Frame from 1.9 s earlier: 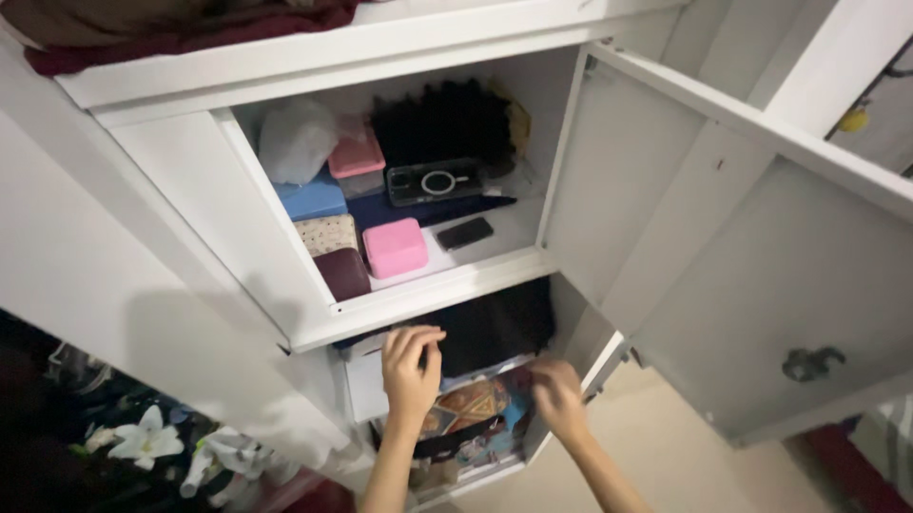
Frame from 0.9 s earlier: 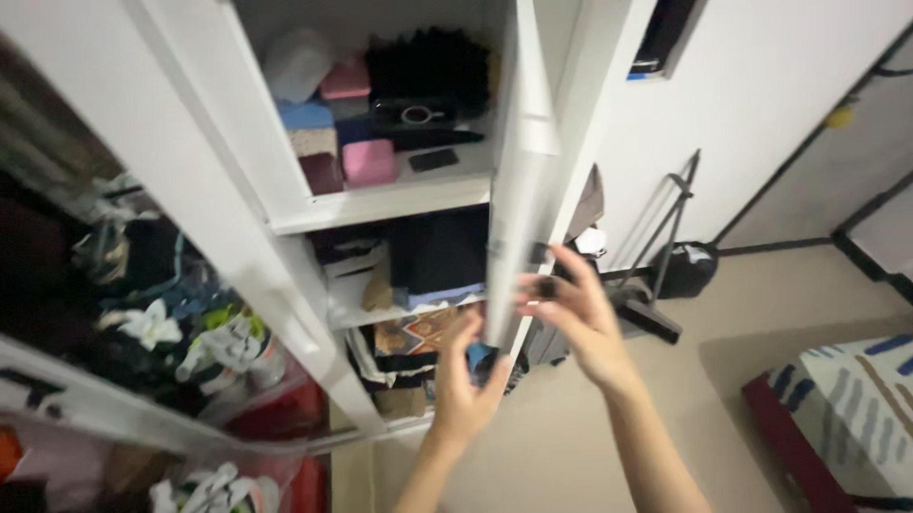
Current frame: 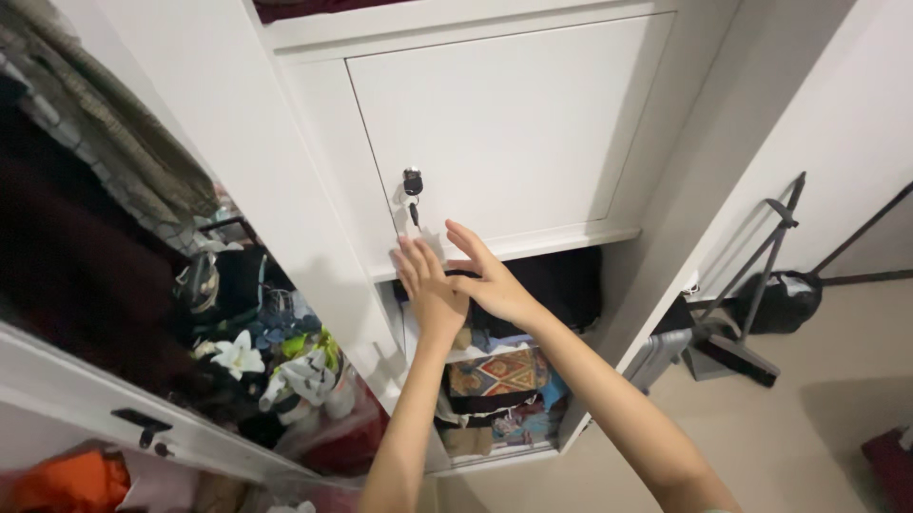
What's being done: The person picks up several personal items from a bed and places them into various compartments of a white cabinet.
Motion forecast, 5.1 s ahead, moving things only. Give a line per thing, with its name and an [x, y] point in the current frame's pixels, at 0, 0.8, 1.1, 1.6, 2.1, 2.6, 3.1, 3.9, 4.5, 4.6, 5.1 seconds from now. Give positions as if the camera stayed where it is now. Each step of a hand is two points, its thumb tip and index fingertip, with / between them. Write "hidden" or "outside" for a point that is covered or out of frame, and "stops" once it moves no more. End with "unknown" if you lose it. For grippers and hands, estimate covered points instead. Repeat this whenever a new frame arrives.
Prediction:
small white cabinet door: [506, 135] [483, 121] [488, 167] [502, 247] stops
black keys on a ring: [412, 194] [402, 165] [441, 248] [441, 248] [441, 248] [441, 248] [441, 248] [441, 248] [441, 248] [441, 248] hidden
folded black and taupe clothes: [542, 289] [542, 289] [542, 289] [542, 289] [542, 289] [536, 308] [532, 311] [527, 334] [530, 363] [532, 369] [626, 444]
left hand: [460, 275]/[415, 239] [453, 289]/[414, 232] [451, 292]/[410, 234] [473, 374]/[458, 355] [484, 343]/[449, 343] [479, 356]/[456, 364] [482, 360]/[470, 372] [484, 351]/[473, 362] [480, 384]/[468, 376] [481, 389]/[467, 381] [556, 438]/[546, 422]
right hand: [451, 279]/[448, 223] [396, 171]/[406, 165] [434, 223]/[444, 195] [577, 413]/[579, 384] [547, 398]/[541, 391] [529, 352]/[513, 363] [537, 338]/[515, 342] [557, 327]/[544, 328] [588, 331]/[558, 348] [578, 351]/[560, 361] [676, 485]/[667, 455]

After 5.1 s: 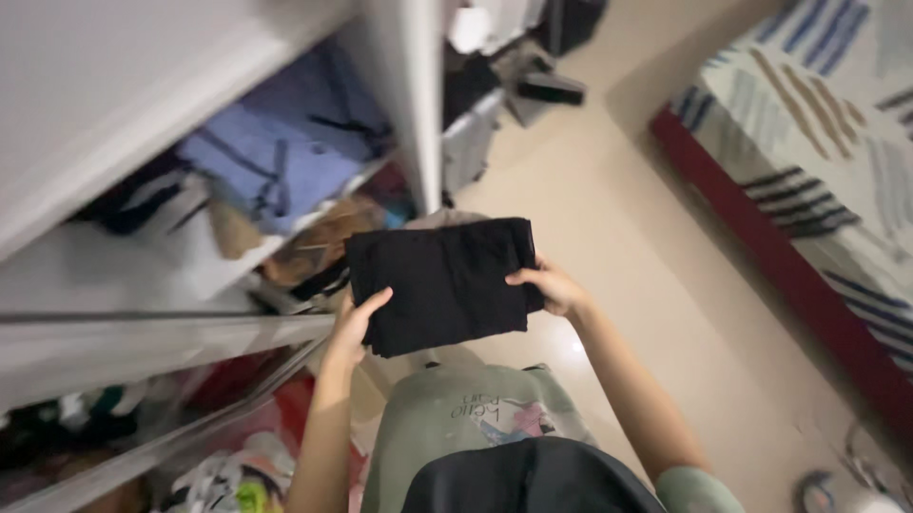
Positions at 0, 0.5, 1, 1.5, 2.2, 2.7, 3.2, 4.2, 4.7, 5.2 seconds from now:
folded black and taupe clothes: [444, 284] [701, 312] [843, 281] outside outside outside stops
left hand: [387, 293]/[380, 274] [621, 303]/[622, 271] [756, 246]/[766, 228] outside outside outside [830, 281]/[812, 273] [547, 442]/[529, 431] [378, 345]/[370, 335] [334, 236]/[325, 240]
right hand: [511, 283]/[503, 254] [741, 366]/[747, 337] outside outside outside outside [896, 281]/[882, 275] [572, 283]/[565, 287] [455, 220]/[444, 214] [417, 203]/[410, 192]

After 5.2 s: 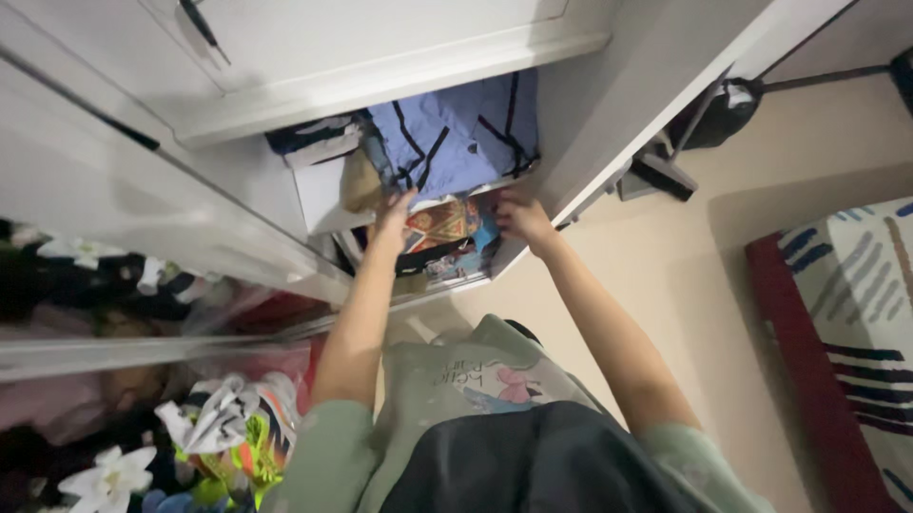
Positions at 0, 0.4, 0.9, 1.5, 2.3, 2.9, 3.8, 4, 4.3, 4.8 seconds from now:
light blue pajamas with black trim: [456, 135] [466, 134] [469, 140] [472, 302] [526, 334] [724, 413] outside outside outside outside
left hand: [414, 193]/[403, 192] [424, 178]/[419, 187] [388, 186]/[396, 185] [440, 307]/[434, 287] [483, 333]/[478, 313] [669, 344]/[652, 349] outside outside outside outside
right hand: [503, 207]/[502, 194] [484, 195]/[471, 202] [485, 166]/[481, 162] [513, 302]/[499, 280] [568, 353]/[564, 316] [699, 436]/[698, 420] outside outside outside outside

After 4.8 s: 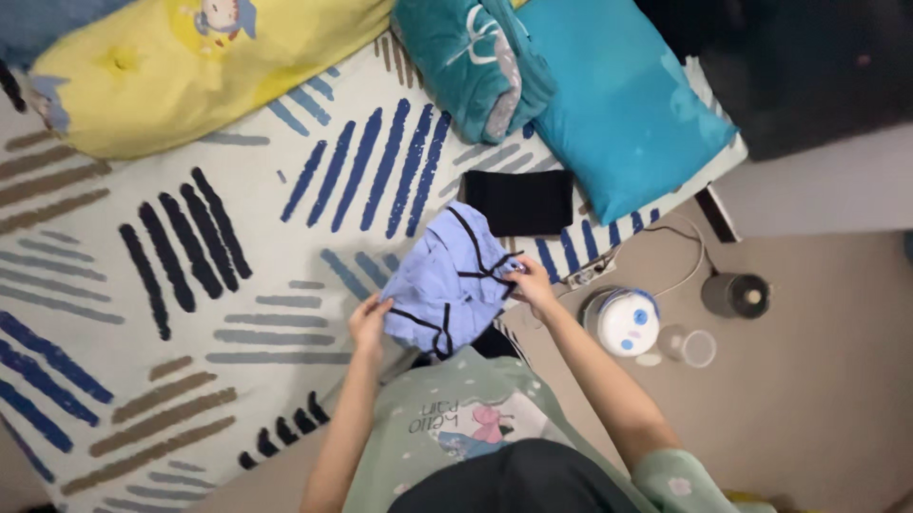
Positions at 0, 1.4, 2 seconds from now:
light blue pajamas with black trim: [447, 281] [634, 106] hidden
left hand: [391, 299]/[382, 291] [334, 315]/[330, 305] outside
right hand: [506, 279]/[508, 267] [425, 223]/[413, 221] outside

